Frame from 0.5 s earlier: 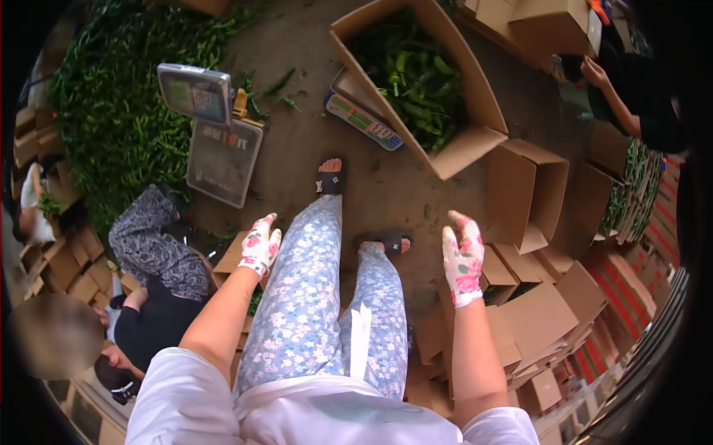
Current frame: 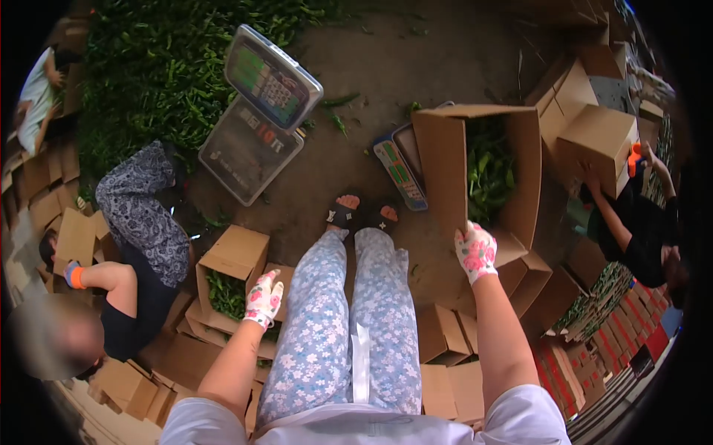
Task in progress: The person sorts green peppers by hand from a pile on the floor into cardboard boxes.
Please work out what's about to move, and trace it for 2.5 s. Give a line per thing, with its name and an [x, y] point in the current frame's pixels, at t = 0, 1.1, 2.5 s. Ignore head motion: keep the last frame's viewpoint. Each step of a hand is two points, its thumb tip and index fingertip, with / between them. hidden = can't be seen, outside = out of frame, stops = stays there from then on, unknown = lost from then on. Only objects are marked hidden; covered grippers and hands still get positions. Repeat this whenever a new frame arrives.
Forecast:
open cardboard box of green peppers: [477, 178] [200, 187] [200, 187]
left hand: [279, 284]/[277, 272] [295, 217]/[299, 209] [241, 16]/[242, 22]
right hand: [459, 232]/[463, 233] [319, 154]/[323, 148] outside

